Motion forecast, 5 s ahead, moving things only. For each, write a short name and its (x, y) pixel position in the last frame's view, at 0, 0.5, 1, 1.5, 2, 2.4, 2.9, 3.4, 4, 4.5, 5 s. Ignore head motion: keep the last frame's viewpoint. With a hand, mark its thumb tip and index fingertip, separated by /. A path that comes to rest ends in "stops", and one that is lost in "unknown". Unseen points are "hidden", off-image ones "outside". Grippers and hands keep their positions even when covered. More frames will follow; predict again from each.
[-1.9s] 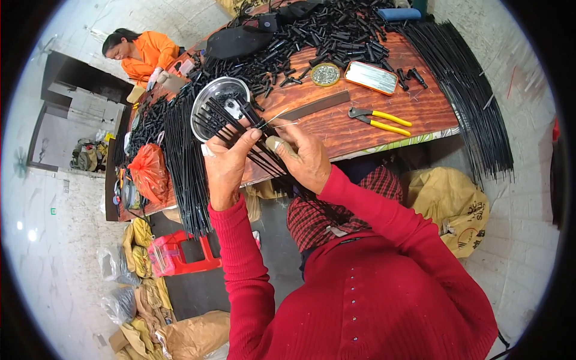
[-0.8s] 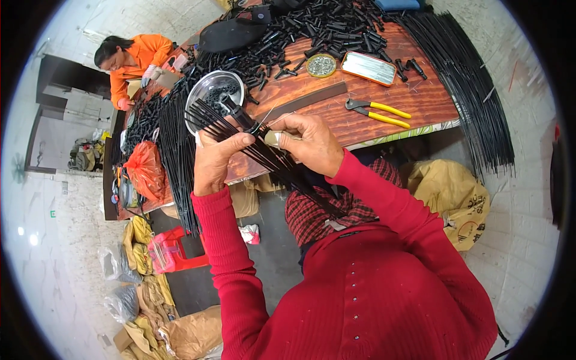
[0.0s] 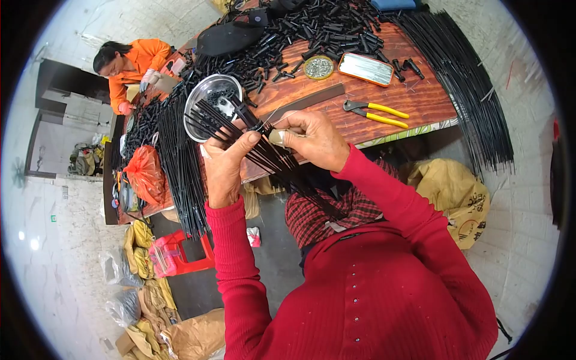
left hand: (256, 135)/(249, 122) (256, 135)/(249, 121) (252, 135)/(245, 123) (253, 137)/(248, 124) (252, 135)/(245, 121) (250, 137)/(246, 121) (248, 141)/(245, 120) (254, 154)/(249, 131) (252, 146)/(252, 124) (260, 140)/(257, 120) (262, 142)/(258, 123)
right hand: (277, 137)/(274, 133) (279, 137)/(277, 132) (272, 139)/(271, 135) (272, 139)/(270, 134) (270, 138)/(271, 136) (270, 139)/(268, 136) (271, 144)/(271, 143) (273, 154)/(271, 150) (274, 151)/(274, 145) (278, 144)/(279, 142) (279, 144)/(279, 143)

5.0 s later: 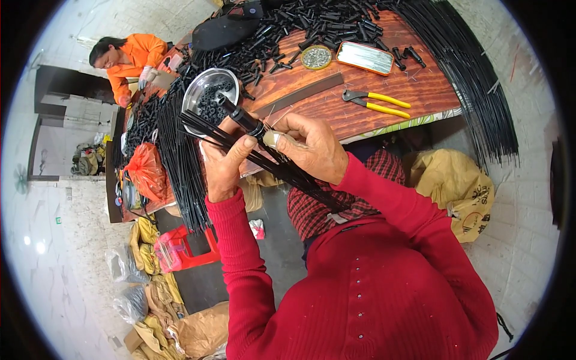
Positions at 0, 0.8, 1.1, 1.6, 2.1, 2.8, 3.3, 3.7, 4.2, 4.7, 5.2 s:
left hand: (256, 137)/(252, 117) (256, 134)/(250, 118) (259, 132)/(250, 118) (255, 138)/(247, 121) (253, 141)/(244, 119) (254, 129)/(247, 113) (254, 133)/(246, 118) (252, 131)/(247, 117) (261, 133)/(250, 114) (255, 134)/(246, 117) (259, 119)/(250, 99)
right hand: (274, 139)/(275, 137) (273, 137)/(273, 133) (275, 133)/(274, 131) (274, 139)/(274, 135) (270, 142)/(269, 139) (272, 138)/(275, 133) (269, 133)/(269, 130) (268, 130)/(268, 128) (267, 140)/(277, 134) (272, 144)/(275, 137) (277, 129)/(282, 126)

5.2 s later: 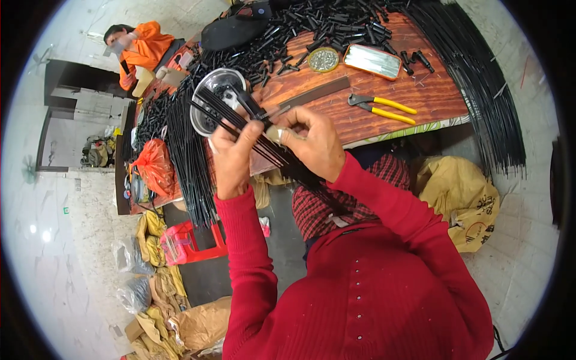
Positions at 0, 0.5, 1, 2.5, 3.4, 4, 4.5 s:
black umbrella rib and shaft assembly: (266, 146) (263, 159) (259, 159) (269, 151) (266, 160) (262, 162) (260, 167)
left hand: (260, 123)/(253, 102) (262, 142)/(249, 118) (259, 144)/(248, 117) (265, 136)/(254, 111) (268, 144)/(252, 121) (261, 149)/(250, 124) (259, 150)/(248, 126)
right hand: (278, 133)/(283, 130) (276, 150)/(280, 142) (269, 147)/(277, 141) (282, 140)/(281, 138) (283, 148)/(283, 142) (278, 156)/(281, 148) (268, 157)/(272, 154)

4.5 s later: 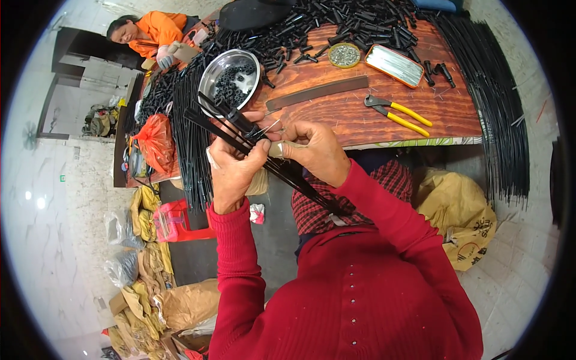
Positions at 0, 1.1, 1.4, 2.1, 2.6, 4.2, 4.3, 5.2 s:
black umbrella rib and shaft assembly: (267, 159) (278, 113) (282, 132) (264, 147) (269, 143) (239, 156) (240, 155) (249, 152)
left hand: (269, 142)/(261, 115) (283, 107)/(270, 71) (289, 132)/(279, 80) (272, 139)/(266, 109) (276, 132)/(269, 107) (229, 146)/(233, 119) (231, 146)/(236, 120) (253, 142)/(248, 123)
right hand: (276, 149)/(281, 146) (289, 125)/(281, 125) (298, 142)/(293, 142) (276, 147)/(272, 146) (280, 142)/(278, 147) (263, 153)/(250, 143) (262, 153)/(249, 142) (279, 154)/(261, 133)

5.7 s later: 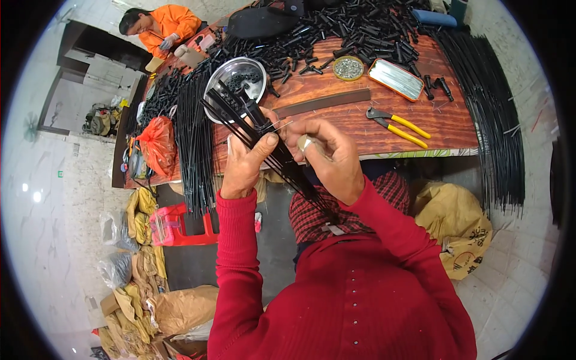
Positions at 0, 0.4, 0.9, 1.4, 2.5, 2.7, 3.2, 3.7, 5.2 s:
black umbrella rib and shaft assembly: (272, 149) (274, 149) (279, 151) (284, 146) (277, 160) (278, 163) (280, 164) (286, 159) (284, 151)
left hand: (279, 136)/(274, 122) (282, 134)/(276, 121) (285, 134)/(280, 120) (289, 129)/(285, 117) (288, 157)/(289, 128) (288, 161)/(289, 130) (299, 163)/(293, 126) (305, 155)/(299, 121) (298, 138)/(291, 122)
right hand: (302, 144)/(290, 130) (307, 141)/(298, 131) (300, 142)/(302, 132) (302, 123)/(308, 119) (302, 139)/(292, 119) (300, 147)/(293, 127) (299, 152)/(302, 137) (309, 143)/(304, 130) (321, 147)/(306, 130)

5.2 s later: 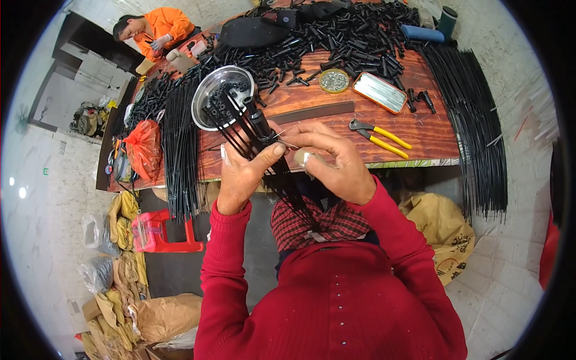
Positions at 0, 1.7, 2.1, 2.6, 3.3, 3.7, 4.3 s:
black umbrella rib and shaft assembly: (269, 158) (279, 155) (266, 157) (285, 163) stops
yellow-handled cutting pliers: (373, 134) (373, 134) (371, 133) (389, 129) (342, 121) (340, 120) (344, 126)
left hand: (283, 146)/(277, 131) (296, 147)/(285, 137) (280, 142)/(271, 132) (299, 150)/(289, 137) (303, 151)/(295, 134) (302, 151)/(296, 137) (299, 154)/(296, 137)
right hand: (305, 156)/(291, 139) (305, 144)/(303, 142) (381, 143)/(387, 134) (385, 132)/(376, 143) (367, 124)/(350, 108) (367, 122)/(351, 104) (363, 122)/(363, 116)

